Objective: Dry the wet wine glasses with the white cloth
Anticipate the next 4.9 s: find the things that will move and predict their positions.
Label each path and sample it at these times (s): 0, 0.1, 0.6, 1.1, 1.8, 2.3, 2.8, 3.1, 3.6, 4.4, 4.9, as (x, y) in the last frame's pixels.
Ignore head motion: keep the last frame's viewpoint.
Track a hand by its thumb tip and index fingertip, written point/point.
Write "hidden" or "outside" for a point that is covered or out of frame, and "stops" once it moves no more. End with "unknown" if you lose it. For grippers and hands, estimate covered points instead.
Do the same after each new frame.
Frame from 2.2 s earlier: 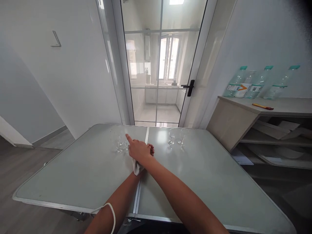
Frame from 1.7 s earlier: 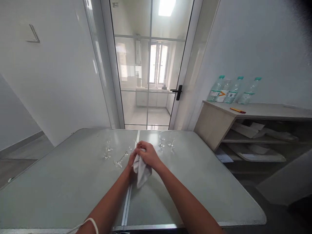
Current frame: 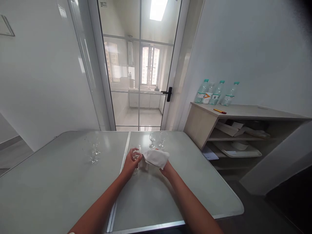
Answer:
clear wine glass: (136, 157) (137, 156) (143, 160) (145, 162) (147, 158) (149, 161) (150, 158) (146, 160) (149, 159) (146, 165) (146, 161)
left hand: (143, 155)/(139, 151) (144, 157)/(140, 151) (147, 163)/(144, 155) (148, 167)/(146, 157) (147, 164)/(146, 159) (147, 163)/(143, 171) (147, 162)/(143, 168) (145, 163)/(142, 167) (147, 162)/(142, 169) (144, 162)/(138, 170) (144, 163)/(140, 169)

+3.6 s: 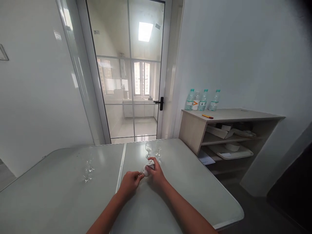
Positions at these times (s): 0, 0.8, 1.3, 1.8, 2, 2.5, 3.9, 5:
white cloth: (150, 166) (147, 174) (146, 171) (149, 171) (148, 170) (148, 169) (148, 169) (154, 160)
clear wine glass: (146, 171) (143, 178) (144, 173) (145, 176) (144, 173) (144, 171) (145, 172) (146, 167)
left hand: (144, 174)/(140, 182) (141, 174)/(135, 184) (142, 176)/(138, 183) (143, 178)/(136, 186) (143, 175)/(137, 184) (140, 175)/(140, 177) (143, 176)/(142, 180) (143, 171)/(143, 176)
right hand: (146, 167)/(148, 160) (147, 180)/(144, 162) (147, 170)/(145, 161) (148, 176)/(145, 164) (147, 177)/(146, 165) (149, 178)/(146, 162) (148, 166)/(147, 162) (163, 156)/(160, 154)

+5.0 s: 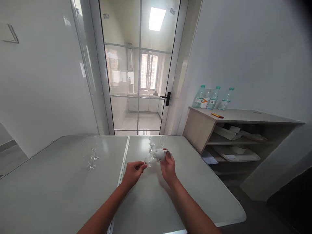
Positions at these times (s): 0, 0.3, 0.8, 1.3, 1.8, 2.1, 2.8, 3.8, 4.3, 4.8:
white cloth: (158, 155) (146, 160) (153, 164) (149, 163) (150, 179) (151, 168) (152, 177) (152, 176) (154, 165) (153, 171)
clear wine glass: (149, 161) (152, 168) (152, 172) (151, 171) stops
left hand: (146, 164)/(146, 169) (149, 171)/(146, 174) (146, 175)/(143, 180) (145, 172)/(141, 177) (145, 172)/(143, 174) (146, 171)/(144, 174) (148, 173)/(144, 179) stops
right hand: (168, 151)/(164, 149) (159, 156)/(156, 157) (152, 170)/(148, 164) (159, 160)/(150, 159) (151, 171)/(151, 170) (151, 169)/(149, 165) (151, 171)/(151, 170) (150, 168)/(151, 168) stops

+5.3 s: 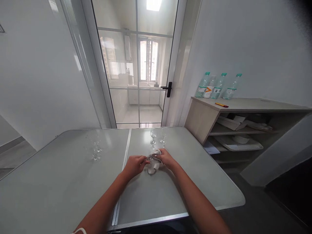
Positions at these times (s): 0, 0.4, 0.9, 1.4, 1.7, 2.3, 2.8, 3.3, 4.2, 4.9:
white cloth: (154, 164) (152, 162) (147, 162) (157, 154) (152, 152) (149, 159) (149, 163) (147, 161) (148, 158) (146, 164)
clear wine glass: (153, 161) (152, 158) (148, 154) (152, 156) (150, 152) (145, 152) (145, 155) (143, 154) (140, 152) (145, 155)
left hand: (149, 161)/(146, 163) (149, 158)/(145, 163) (146, 155)/(144, 163) (148, 158)/(147, 159) (148, 155)/(146, 157) (145, 157)/(145, 161) (144, 152)/(144, 146) (141, 149)/(140, 142) (143, 150)/(141, 144) (147, 160)/(144, 147)
right hand: (152, 156)/(154, 158) (153, 151)/(155, 154) (145, 164)/(140, 155) (159, 145)/(153, 150) (156, 146)/(150, 150) (148, 155)/(146, 155) (149, 159)/(147, 162) (145, 161)/(146, 161) (147, 162)/(148, 160) (148, 160)/(148, 158)

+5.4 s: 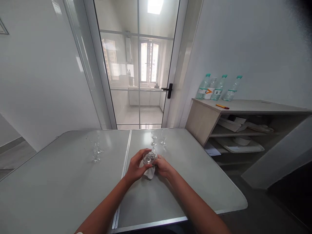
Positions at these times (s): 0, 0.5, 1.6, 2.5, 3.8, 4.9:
white cloth: (150, 167) (150, 165) (155, 167) (161, 158) (150, 160) (153, 160)
clear wine glass: (149, 159) (148, 159) (142, 153) (160, 149) (175, 147) (175, 147)
clear wine glass: (95, 151) (95, 151) (95, 151) (95, 151) (94, 152) (139, 158)
left hand: (151, 165)/(150, 150) (152, 166)/(150, 151) (146, 154)/(140, 144) (146, 154)/(140, 145) (95, 147)/(74, 149) (143, 162)/(140, 152)
right hand: (151, 163)/(150, 160) (152, 162)/(151, 159) (152, 173)/(140, 164) (161, 163)/(158, 157) (151, 157)/(149, 148) (153, 149)/(155, 151)

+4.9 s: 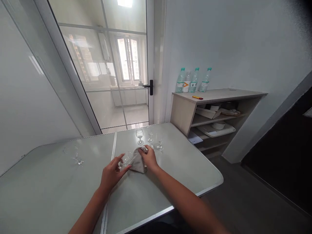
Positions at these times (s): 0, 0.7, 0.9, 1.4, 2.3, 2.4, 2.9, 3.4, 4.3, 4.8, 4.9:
white cloth: (139, 161) (131, 160) (129, 160) (131, 163) (133, 161) (133, 161) (132, 167) (131, 164) (131, 170) (131, 165) (132, 165)
clear wine glass: (125, 161) (125, 165) (125, 167) (125, 174) (127, 171) (127, 170) (127, 176) (127, 170) (126, 177) (127, 171) (127, 170)
left hand: (128, 165)/(124, 155) (129, 167)/(126, 157) (129, 168)/(126, 158) (130, 166)/(133, 173) (131, 168)/(131, 173) (132, 171)/(131, 166) (129, 165)/(129, 181) (130, 173)/(128, 162) (129, 167)/(127, 181) (133, 173)/(131, 168) (133, 173)/(132, 166)

